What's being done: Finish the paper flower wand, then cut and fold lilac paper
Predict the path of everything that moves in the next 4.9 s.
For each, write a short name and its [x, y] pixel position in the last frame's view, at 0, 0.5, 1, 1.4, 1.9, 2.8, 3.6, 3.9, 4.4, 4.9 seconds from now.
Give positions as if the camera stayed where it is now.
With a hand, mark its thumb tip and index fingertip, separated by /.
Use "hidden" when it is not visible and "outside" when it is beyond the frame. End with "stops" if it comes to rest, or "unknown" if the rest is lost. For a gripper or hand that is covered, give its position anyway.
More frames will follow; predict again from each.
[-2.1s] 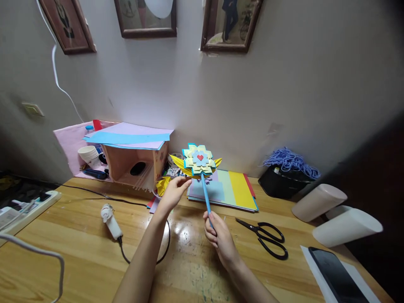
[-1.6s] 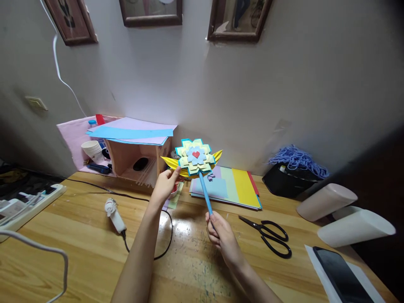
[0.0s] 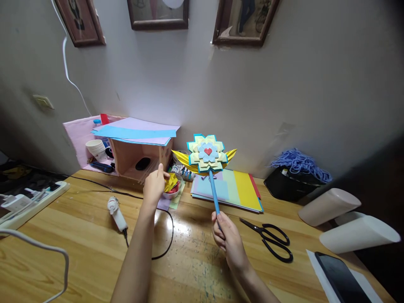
paper flower wand with yellow wings and blue stick: [210, 162] [196, 168] [194, 168] [193, 169] [186, 176] [184, 178] [188, 177] [196, 172] [190, 177] [188, 178]
left hand: [166, 166]/[170, 177] [162, 162]/[163, 160] [158, 161]/[158, 160] [156, 161]/[156, 161] [163, 164]/[162, 160] [163, 171]/[165, 173] [150, 161]/[149, 162] [151, 164]/[151, 165] [170, 169]/[167, 172] [164, 171]/[166, 177]
right hand: [219, 214]/[213, 221] [211, 219]/[206, 227] [211, 220]/[206, 229] [210, 221]/[204, 230] [207, 220]/[204, 228] [215, 217]/[211, 225] [216, 214]/[212, 222] [221, 211]/[216, 218] stops

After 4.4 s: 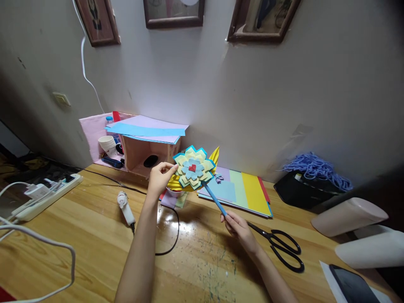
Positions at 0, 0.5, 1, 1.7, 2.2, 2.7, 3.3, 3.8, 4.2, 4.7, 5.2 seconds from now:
paper flower wand with yellow wings and blue stick: [198, 176] [196, 177] [196, 178] [227, 164] [217, 166] [210, 168] [210, 169] [212, 168] [214, 167] [218, 166] [219, 165]
left hand: [178, 167]/[176, 170] [173, 169]/[174, 174] [174, 170]/[174, 176] [162, 172]/[164, 170] [165, 170]/[168, 168] [167, 167]/[168, 162] [179, 168]/[180, 165] [182, 167]/[180, 162] [179, 167]/[178, 164] [173, 167]/[170, 167] [170, 172]/[164, 164]
right hand: [227, 215]/[223, 222] [227, 215]/[223, 222] [227, 215]/[223, 222] [242, 207]/[236, 212] [236, 209]/[231, 215] [233, 211]/[227, 217] [231, 212]/[226, 218] [232, 211]/[226, 217] [233, 210]/[229, 216] [236, 209]/[231, 214] [236, 209]/[231, 214]

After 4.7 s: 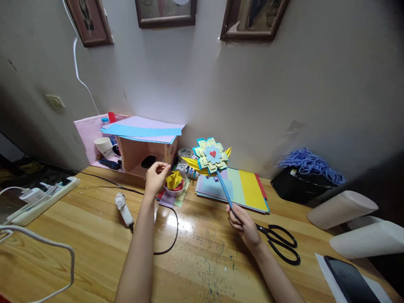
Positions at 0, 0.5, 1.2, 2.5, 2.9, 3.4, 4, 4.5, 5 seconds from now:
paper flower wand with yellow wings and blue stick: [215, 164] [216, 164] [216, 164] [215, 163] [213, 164] [230, 174] [261, 186] [258, 181] [255, 177]
left hand: [170, 166]/[167, 167] [168, 171]/[162, 164] [168, 175]/[162, 174] [166, 176]/[163, 178] [162, 169]/[161, 166] [218, 187]/[216, 199] [236, 215]/[232, 225] [214, 173]/[211, 171] [219, 170]/[215, 169]
right hand: [233, 206]/[228, 211] [233, 206]/[228, 211] [233, 205]/[228, 211] [234, 206]/[229, 211] [231, 206]/[227, 211] [241, 220]/[231, 223] [264, 218]/[254, 219] [255, 220]/[247, 220] [255, 221]/[248, 222]

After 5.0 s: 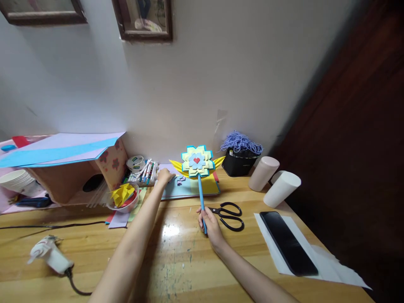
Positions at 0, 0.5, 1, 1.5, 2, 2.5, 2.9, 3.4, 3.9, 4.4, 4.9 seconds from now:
paper flower wand with yellow wings and blue stick: [198, 169] [204, 169] [202, 170] [199, 172] [193, 167] [193, 167] [191, 166] [185, 164] [98, 177] outside [8, 234]
lilac and blue paper bow: [177, 178] [196, 188] [205, 181] [201, 181] [198, 180] [197, 178] [197, 178] [189, 178] [110, 196] [24, 255] [32, 254]
left hand: [174, 170]/[171, 171] [190, 186]/[189, 189] [202, 180]/[201, 182] [199, 180]/[196, 182] [195, 177]/[191, 178] [193, 177]/[190, 176] [193, 176]/[189, 176] [187, 176]/[182, 176] [103, 196]/[95, 195] [1, 264]/outside [10, 263]/[2, 264]
right hand: [202, 210]/[198, 214] [205, 209]/[201, 212] [204, 210]/[200, 214] [202, 212]/[198, 216] [219, 192]/[213, 199] [213, 186]/[211, 187] [205, 196]/[207, 196] [219, 188]/[217, 186] [209, 198]/[209, 200] [125, 192]/[121, 193] [132, 192]/[131, 191]

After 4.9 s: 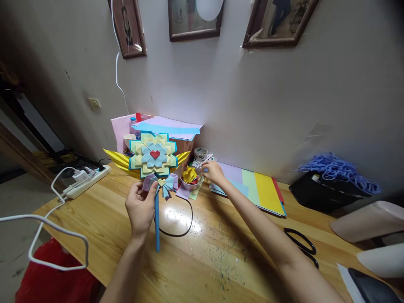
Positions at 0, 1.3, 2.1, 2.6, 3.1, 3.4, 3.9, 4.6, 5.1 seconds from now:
paper flower wand with yellow wings and blue stick: [155, 167] [212, 179] [175, 175] [93, 189] [117, 184] [127, 182] [128, 183] [128, 183] [124, 183]
lilac and blue paper bow: [161, 184] [211, 203] [243, 207] [238, 209] stops
left hand: [157, 184]/[150, 182] [213, 211]/[206, 191] [183, 203]/[181, 193] [116, 210]/[118, 203] [122, 212]/[127, 207] [128, 212]/[134, 208] [129, 212]/[135, 209] [130, 212]/[135, 213] [127, 212]/[133, 212]
right hand: [200, 173]/[199, 172] [218, 199]/[220, 197] [244, 203]/[247, 200] [152, 208]/[156, 197] [150, 201]/[150, 203] [143, 207]/[142, 209] [145, 207]/[142, 203] [145, 207]/[143, 204] [146, 209]/[145, 212]

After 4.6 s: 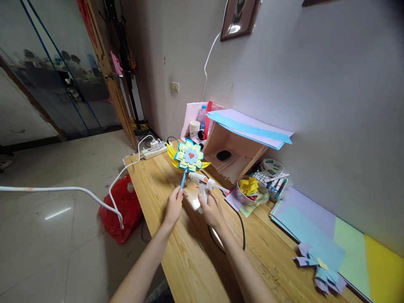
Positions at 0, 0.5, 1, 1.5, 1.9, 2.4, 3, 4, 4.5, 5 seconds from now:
paper flower wand with yellow wings and blue stick: [189, 163] [186, 162] [203, 147] [340, 158] [357, 184] [373, 201] [390, 216] [393, 220] [401, 224] [396, 219]
lilac and blue paper bow: [321, 268] [321, 268] [321, 268] [317, 257] [314, 259] [378, 273] [355, 231] [365, 237] [375, 241] [375, 238]
white hot glue gun: [203, 184] [202, 184] [196, 176] stops
left hand: [184, 189]/[187, 192] [182, 188]/[185, 190] [196, 185]/[199, 183] [307, 202]/[306, 206] [326, 220]/[325, 224] [338, 237]/[332, 241] [339, 246]/[331, 259] [346, 255]/[344, 269] [350, 261]/[350, 269] [351, 262]/[351, 268]
right hand: [200, 193]/[197, 189] [199, 196]/[197, 197] [193, 180]/[192, 183] [309, 240]/[309, 247] [324, 262]/[334, 272] outside [391, 247]/[374, 241] outside/[392, 251] outside/[402, 256] outside

